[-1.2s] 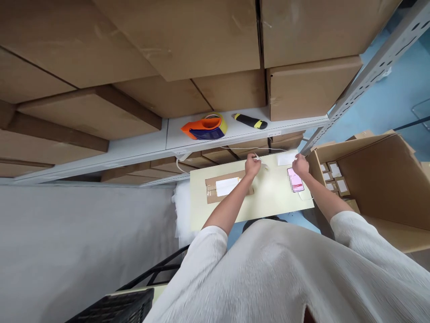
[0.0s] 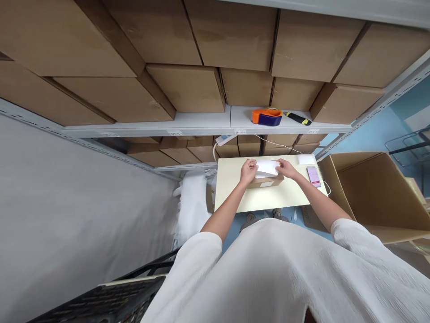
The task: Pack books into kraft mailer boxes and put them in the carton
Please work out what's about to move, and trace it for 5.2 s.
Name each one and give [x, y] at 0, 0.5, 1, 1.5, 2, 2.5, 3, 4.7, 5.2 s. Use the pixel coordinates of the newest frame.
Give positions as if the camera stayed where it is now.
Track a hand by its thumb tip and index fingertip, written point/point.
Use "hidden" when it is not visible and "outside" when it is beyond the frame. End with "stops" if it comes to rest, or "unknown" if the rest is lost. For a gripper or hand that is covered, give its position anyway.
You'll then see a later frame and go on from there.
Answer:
small kraft mailer box: [265, 178] [265, 178] [265, 178] [265, 178] [265, 178] [265, 178] [265, 173] [386, 197] [389, 198]
white adhesive label: [267, 167] [265, 168] [264, 170] [265, 171] [264, 170] [264, 171] [266, 171] [388, 196] [391, 198]
left hand: [257, 166]/[256, 161] [255, 173]/[254, 167] [256, 174]/[255, 168] [255, 174]/[258, 169] [263, 185]/[262, 168] [261, 184]/[257, 166] [260, 187]/[256, 165] [374, 208]/[377, 184] [378, 207]/[382, 188]
right hand: [277, 168]/[275, 165] [275, 169]/[275, 163] [275, 170]/[274, 165] [274, 170]/[273, 167] [263, 182]/[264, 169] [264, 179]/[269, 167] [272, 181]/[278, 167] [394, 211]/[401, 205] [402, 208]/[408, 211]

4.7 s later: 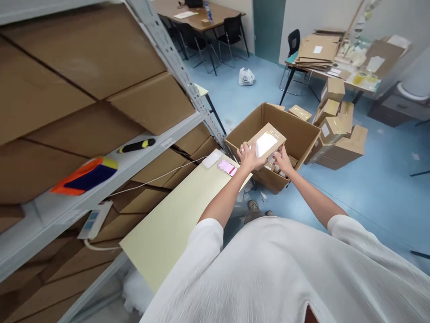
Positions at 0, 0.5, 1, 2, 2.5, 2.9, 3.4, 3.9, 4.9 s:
small kraft mailer box: [265, 145] [278, 138] [279, 150] [278, 174] [274, 174] [274, 176] [274, 177] [274, 177] hidden
white adhesive label: [265, 144] [279, 137] [278, 149] [278, 173] [274, 173] [275, 175] [274, 176] [274, 176] hidden
left hand: [266, 161]/[254, 141] [276, 152]/[270, 135] [277, 159]/[272, 145] [280, 177]/[272, 169] [269, 174]/[270, 173] [268, 173]/[269, 172] [269, 165]/[271, 163] [263, 155]/[264, 153] [239, 170]/[239, 163]
right hand: [276, 151]/[281, 140] [288, 138]/[296, 135] [284, 149]/[289, 150] [282, 169]/[286, 170] unknown

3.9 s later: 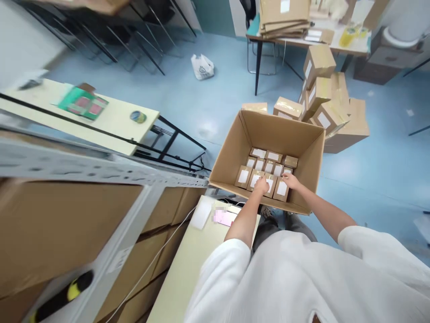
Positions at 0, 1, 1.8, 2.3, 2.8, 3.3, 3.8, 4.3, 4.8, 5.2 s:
left hand: [268, 184]/[267, 178] [249, 230]/[244, 218] outside outside outside outside outside unknown
right hand: [284, 179]/[280, 177] [261, 208]/[255, 206] outside outside outside outside outside unknown

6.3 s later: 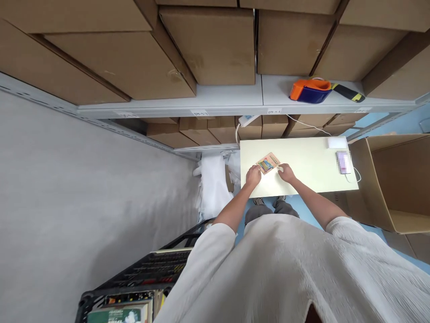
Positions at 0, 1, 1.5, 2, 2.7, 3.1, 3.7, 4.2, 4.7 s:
small peach picture book: [268, 163] [267, 165] [267, 165] [263, 163] [260, 166] [260, 166] [272, 165] [259, 166] [259, 166]
left hand: [258, 171]/[262, 169] [265, 181]/[266, 172] [266, 181]/[267, 171] [263, 165]/[262, 158] [255, 176]/[257, 167] [257, 178]/[260, 169] [269, 170]/[271, 166] [251, 171]/[250, 165] [257, 183]/[261, 177]
right hand: [280, 171]/[277, 166] [270, 175]/[269, 171] [271, 170]/[272, 167] [268, 165]/[265, 164] [267, 173]/[267, 170] [267, 173]/[266, 171] [275, 166]/[276, 166] [264, 175]/[262, 173] [268, 183]/[264, 177]

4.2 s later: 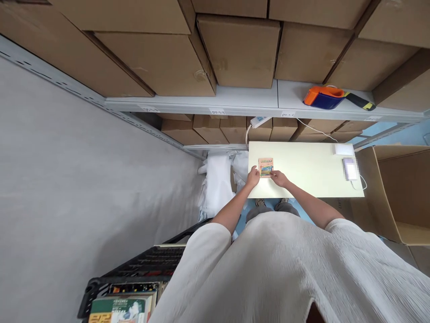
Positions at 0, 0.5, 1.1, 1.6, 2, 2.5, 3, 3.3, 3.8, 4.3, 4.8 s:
small peach picture book: [266, 167] [266, 166] [259, 155] [256, 151] stops
black and yellow utility knife: [359, 101] [359, 101] [359, 101] [359, 101] [359, 101] [359, 101] [359, 101] [359, 101] [353, 100] [355, 101] [341, 167]
left hand: [259, 171]/[257, 165] [263, 183]/[268, 177] [260, 178]/[259, 166] [261, 175]/[258, 162] [259, 176]/[257, 163] [259, 177]/[261, 164] [280, 167]/[283, 160] [296, 165]/[299, 158] [305, 169]/[306, 161] [306, 169]/[307, 161] [309, 174]/[310, 169]
right hand: [271, 176]/[268, 174] [274, 184]/[270, 177] [266, 178]/[261, 167] [262, 174]/[259, 163] [263, 174]/[259, 163] [267, 180]/[266, 164] [310, 156]/[309, 152] [353, 127]/[353, 118] [352, 106]/[351, 101] [353, 106]/[353, 102] [339, 173]/[339, 171]

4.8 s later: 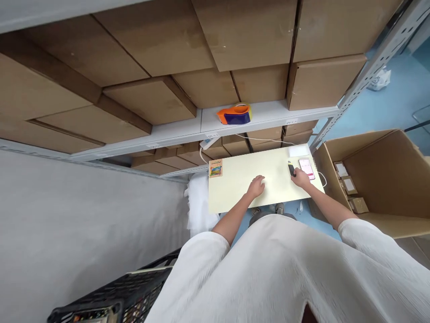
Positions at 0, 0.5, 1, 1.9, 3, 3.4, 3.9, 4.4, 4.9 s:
orange and blue tape dispenser: [234, 115] [234, 115] [234, 115] [246, 134] [281, 173] [282, 174] [282, 174] [282, 174] hidden
left hand: [263, 184]/[265, 178] [258, 190]/[261, 185] [252, 184]/[255, 178] [249, 184]/[253, 179] [251, 190]/[255, 185] [234, 197]/[236, 190] [198, 217]/[199, 210] [188, 225]/[187, 218] [196, 217]/[193, 213]
right hand: [293, 177]/[294, 174] [295, 181]/[294, 176] [257, 133]/[256, 122] [252, 143]/[253, 138] [278, 176]/[281, 175] [251, 177]/[251, 175] [205, 197]/[206, 194] [190, 199]/[191, 197] [194, 191]/[195, 189]

